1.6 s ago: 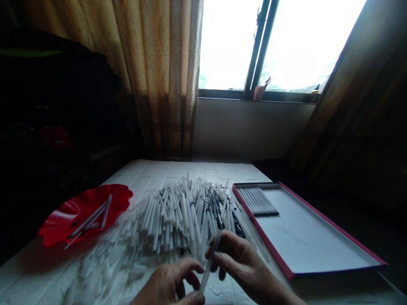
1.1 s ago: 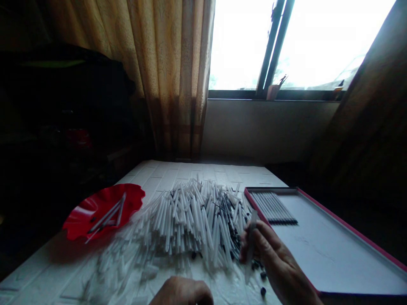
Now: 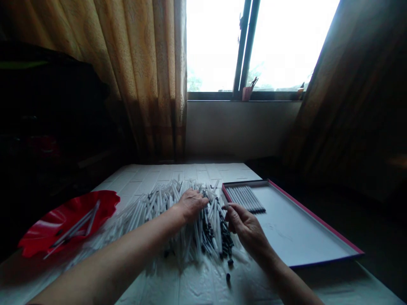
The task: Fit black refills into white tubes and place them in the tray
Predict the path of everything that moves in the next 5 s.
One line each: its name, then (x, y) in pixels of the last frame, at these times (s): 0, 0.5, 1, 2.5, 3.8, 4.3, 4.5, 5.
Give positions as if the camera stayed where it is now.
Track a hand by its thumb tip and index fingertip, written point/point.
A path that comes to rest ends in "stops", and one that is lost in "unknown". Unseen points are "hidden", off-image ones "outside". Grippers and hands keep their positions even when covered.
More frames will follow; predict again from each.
white pen tube: (230, 208) (220, 218) (215, 226) (225, 216) (193, 275) stops
black pen refill: (209, 202) (204, 204) (203, 216) hidden hidden hidden hidden hidden
small black end plug: hidden hidden hidden (229, 274) (170, 271) stops
left hand: (209, 208)/(209, 202) (198, 201)/(198, 204) (198, 213)/(199, 215) (229, 274)/(226, 275) (163, 276)/(171, 273) (164, 279)/(172, 277) (167, 274)/(175, 272) (167, 274)/(173, 271)
right hand: (227, 207)/(221, 210) (218, 218)/(212, 213) (210, 226)/(204, 223) (226, 210)/(219, 211) (195, 280)/(185, 277) (203, 284)/(189, 277) (198, 275)/(188, 275) (199, 276)/(191, 275)

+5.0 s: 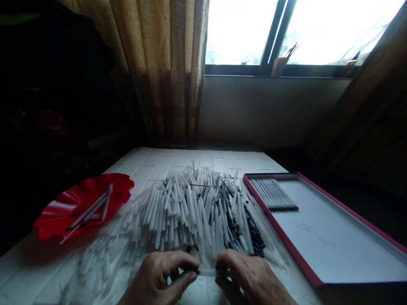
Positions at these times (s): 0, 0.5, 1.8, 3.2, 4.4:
white pen tube: (220, 274) (219, 272) (219, 268) (225, 253) (232, 255)
small black end plug: (197, 272) (196, 270) (194, 268) (189, 254) hidden
left hand: (193, 272)/(199, 269) (191, 275)/(198, 274) (191, 270)/(196, 268) (192, 258)/(189, 255) (96, 272)/(111, 271)
right hand: (227, 275)/(218, 275) (224, 269)/(220, 275) (223, 271)/(215, 259) (230, 263)/(228, 252) (231, 257)/(215, 246)

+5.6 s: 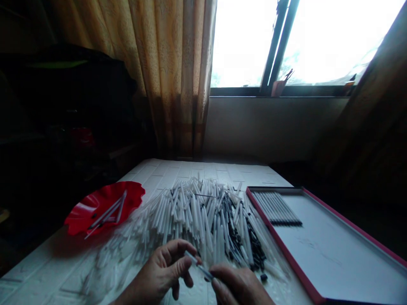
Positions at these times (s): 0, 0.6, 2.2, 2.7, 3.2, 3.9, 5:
white pen tube: (215, 280) (209, 290) (295, 205) (295, 209) (292, 207) stops
translucent pen cap: (191, 258) (193, 285) (287, 195) (287, 196) (282, 195) stops
left hand: (193, 257)/(193, 254) (191, 291)/(199, 290) unknown
right hand: (209, 281)/(204, 290) (215, 296)/(208, 295) (291, 199)/(294, 200) (283, 197)/(285, 195) (283, 191)/(282, 192) (238, 227)/(229, 225) (202, 278)/(198, 266)

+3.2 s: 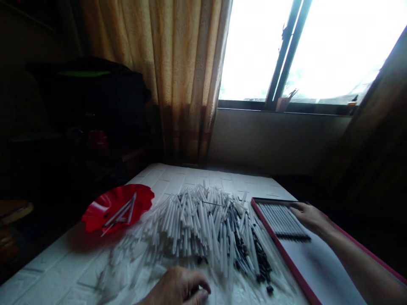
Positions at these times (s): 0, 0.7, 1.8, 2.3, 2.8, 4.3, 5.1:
white pen tube: hidden hidden (197, 261) (221, 283) (250, 288) (252, 256) (250, 259)
black pen refill: hidden hidden hidden hidden hidden (242, 247) (251, 257)
left hand: (199, 295)/(209, 298) (162, 249)/(180, 245) (179, 250)/(177, 245) (153, 269)/(158, 264) (189, 256)/(194, 257) (231, 242)/(230, 249) (240, 244)/(241, 258)
right hand: (288, 205)/(287, 205) (246, 236)/(237, 234) (213, 281)/(208, 271) (239, 255)/(229, 256) (248, 293)/(239, 284) (254, 264)/(244, 264) (252, 272)/(241, 264)

